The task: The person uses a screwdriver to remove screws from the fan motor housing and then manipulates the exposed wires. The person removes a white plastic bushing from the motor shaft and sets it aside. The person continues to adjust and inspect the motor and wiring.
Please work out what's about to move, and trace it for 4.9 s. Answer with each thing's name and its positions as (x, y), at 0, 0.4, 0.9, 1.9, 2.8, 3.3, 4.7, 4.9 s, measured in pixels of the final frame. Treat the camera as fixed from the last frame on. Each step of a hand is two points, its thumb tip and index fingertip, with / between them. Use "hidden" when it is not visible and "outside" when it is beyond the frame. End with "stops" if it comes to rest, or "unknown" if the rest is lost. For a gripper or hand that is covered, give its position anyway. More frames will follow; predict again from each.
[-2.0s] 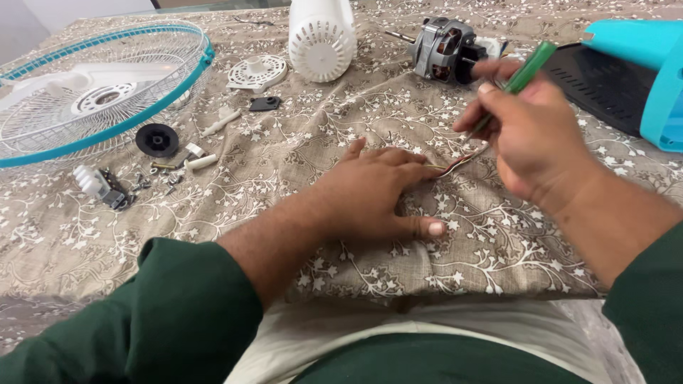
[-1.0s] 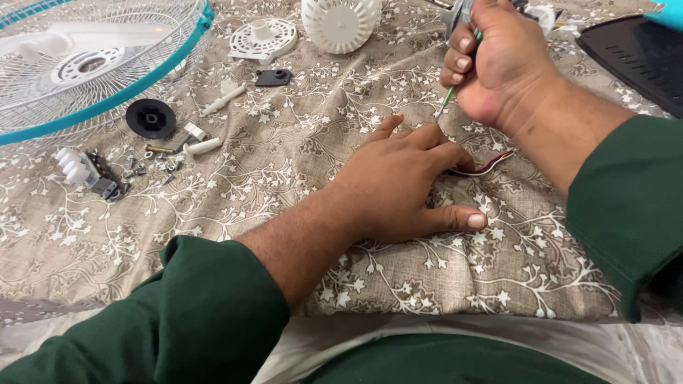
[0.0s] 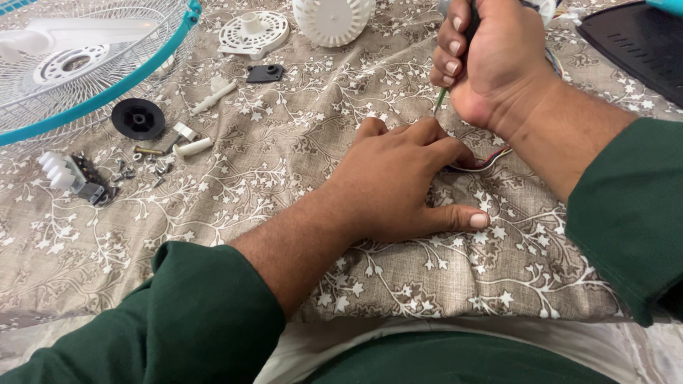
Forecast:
green-handled screwdriver: (457, 60) (455, 61) (433, 103) hidden (454, 95) (442, 101) hidden hidden
right hand: outside/(468, 27) outside/(462, 28) outside/(449, 49) (434, 5)/(437, 56) outside/(504, 29) outside/(478, 34) (426, 2)/(441, 51) (440, 0)/(445, 52)

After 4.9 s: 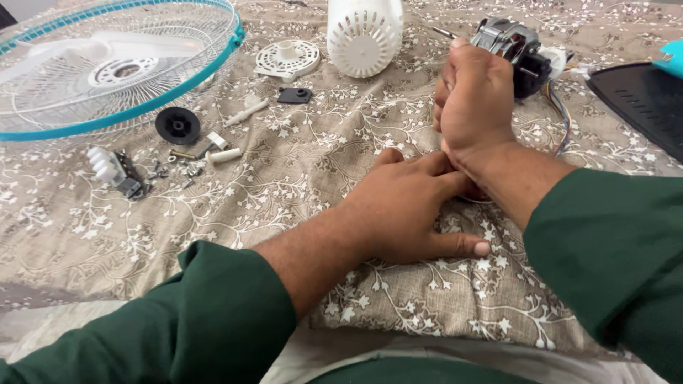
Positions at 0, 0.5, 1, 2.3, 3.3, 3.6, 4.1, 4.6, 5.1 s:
green-handled screwdriver: hidden (542, 79) (475, 131) (466, 145) (466, 103) (465, 105) (475, 92) (466, 109) (451, 137)
bundle of multicolored motor wires: (480, 199) (480, 199) (495, 194) (471, 197) (472, 196) (474, 196) (476, 195) (472, 194) (469, 195)
left hand: (486, 258)/(476, 188) (485, 249)/(469, 190) (473, 202)/(458, 170) (430, 173)/(433, 171) (427, 176)/(435, 176) (427, 178)/(433, 178) (428, 178)/(434, 177) stops
right hand: (463, 41)/(465, 86) (505, 48)/(511, 61) (455, 150)/(453, 139) (447, 162)/(452, 153) (473, 48)/(480, 86) (469, 51)/(478, 88) (483, 50)/(472, 68) (474, 35)/(481, 76) (464, 44)/(486, 84)

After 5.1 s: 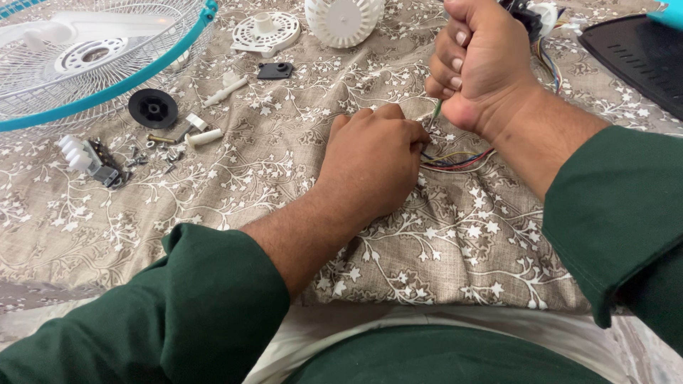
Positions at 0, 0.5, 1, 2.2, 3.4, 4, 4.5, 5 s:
green-handled screwdriver: (440, 105) (438, 109) (429, 117) (431, 125) (439, 113) (439, 115) (434, 119) (429, 119)
bundle of multicolored motor wires: (457, 163) (457, 164) (456, 165) (453, 170) (458, 163) (459, 163) (455, 162) (449, 151)
right hand: outside/(475, 44) (445, 8)/(470, 49) (412, 27)/(447, 59) (438, 23)/(458, 63) (469, 10)/(484, 56) (458, 14)/(477, 59) (437, 22)/(457, 58) (436, 28)/(458, 65)

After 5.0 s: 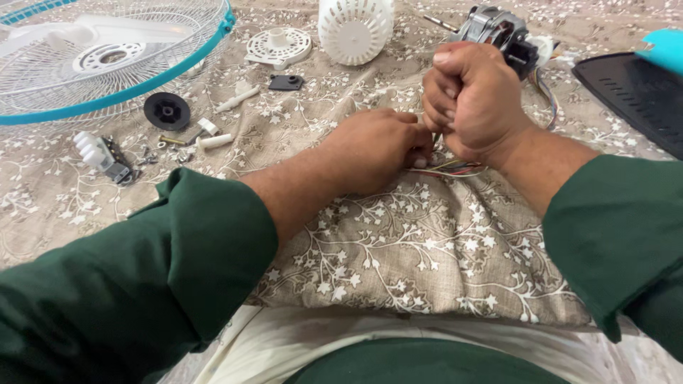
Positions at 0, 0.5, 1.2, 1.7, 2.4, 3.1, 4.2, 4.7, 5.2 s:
green-handled screwdriver: (437, 139) (439, 141) hidden hidden (473, 84) (501, 118) (478, 150) (478, 156) (466, 161)
bundle of multicolored motor wires: (454, 170) (447, 168) (446, 174) (441, 180) (442, 179) (450, 175) (442, 192) (438, 196) (436, 189)
left hand: (425, 161)/(419, 155) (421, 161)/(413, 157) (426, 159)/(419, 157) (407, 170)/(410, 166) (411, 174)/(412, 168) (430, 176)/(428, 158) (443, 149)/(437, 152) (440, 152)/(434, 156) (439, 154)/(430, 160)
right hand: (446, 55)/(466, 89) (446, 57)/(459, 80) (439, 61)/(443, 67) (401, 95)/(419, 120) (432, 89)/(455, 118) (466, 127)/(469, 128) (453, 142)/(454, 134) (452, 148)/(455, 142) (438, 157)/(454, 152)

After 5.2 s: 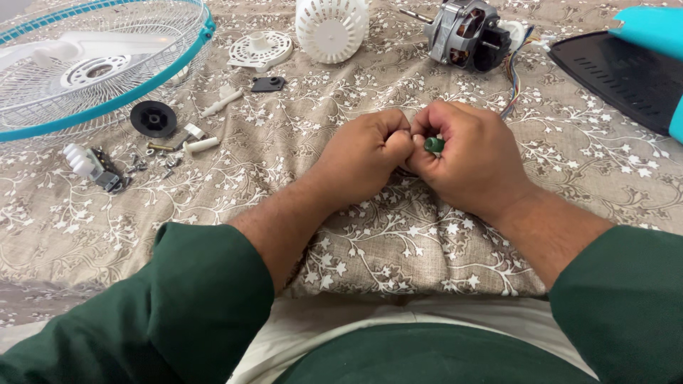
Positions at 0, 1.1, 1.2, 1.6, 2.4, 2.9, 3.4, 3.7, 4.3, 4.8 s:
green-handled screwdriver: (434, 145) (455, 125) (446, 129) (484, 84) (585, 84) (493, 77) (472, 88) (500, 90) (467, 102) (484, 67)
bundle of multicolored motor wires: (409, 174) (420, 180) (417, 179) (362, 74) (411, 132) (414, 148) (423, 169) (428, 169) (429, 172) (424, 163)
left hand: (409, 140)/(402, 147) (412, 86)/(437, 106) (410, 90)/(430, 115) (295, 32)/(316, 52) (365, 83)/(378, 103) (384, 96)/(396, 118) (412, 98)/(415, 130) (403, 104)/(408, 128) (404, 104)/(417, 126) (408, 88)/(412, 110)
right hand: (407, 143)/(423, 137) (428, 112)/(434, 112) (422, 118)/(436, 121) (466, 93)/(479, 100) (565, 102)/(573, 88) (435, 93)/(436, 84) (429, 108)/(428, 113) (445, 111)/(444, 110) (433, 110)/(437, 106) (442, 81)/(443, 101)

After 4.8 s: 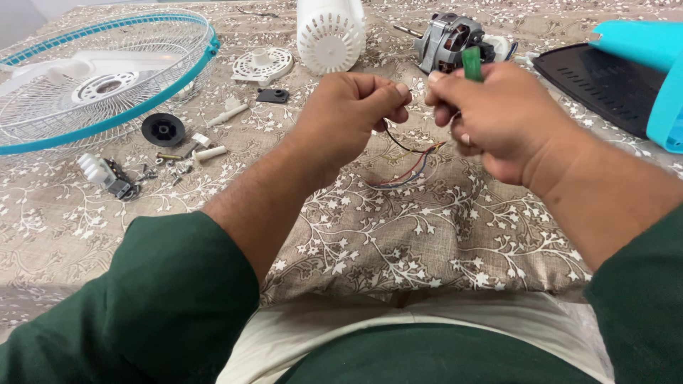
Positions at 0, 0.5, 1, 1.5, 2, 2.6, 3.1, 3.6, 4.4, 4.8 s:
green-handled screwdriver: (472, 68) (457, 81) (478, 71) (457, 80) (474, 80) (444, 138) (458, 96) (426, 126) (445, 149) (446, 155)
bundle of multicolored motor wires: (422, 157) (423, 159) (424, 156) (425, 160) (424, 162) (414, 157) (420, 151) (405, 170) (413, 163) (412, 171)
left hand: (405, 88)/(409, 109) (411, 96)/(410, 111) (405, 92)/(409, 112) (415, 99)/(414, 112) (409, 97)/(416, 118) (380, 95)/(391, 106) (364, 112)/(366, 116) (371, 130)/(346, 121) (410, 142)/(406, 148) (410, 154)/(405, 152)
right hand: (435, 82)/(436, 100) (427, 93)/(430, 99) (440, 79)/(433, 88) (429, 83)/(440, 101) (424, 94)/(432, 91) (407, 168)/(415, 143) (419, 114)/(439, 104) (400, 148)/(427, 136) (429, 171)/(435, 153) (420, 183)/(438, 168)

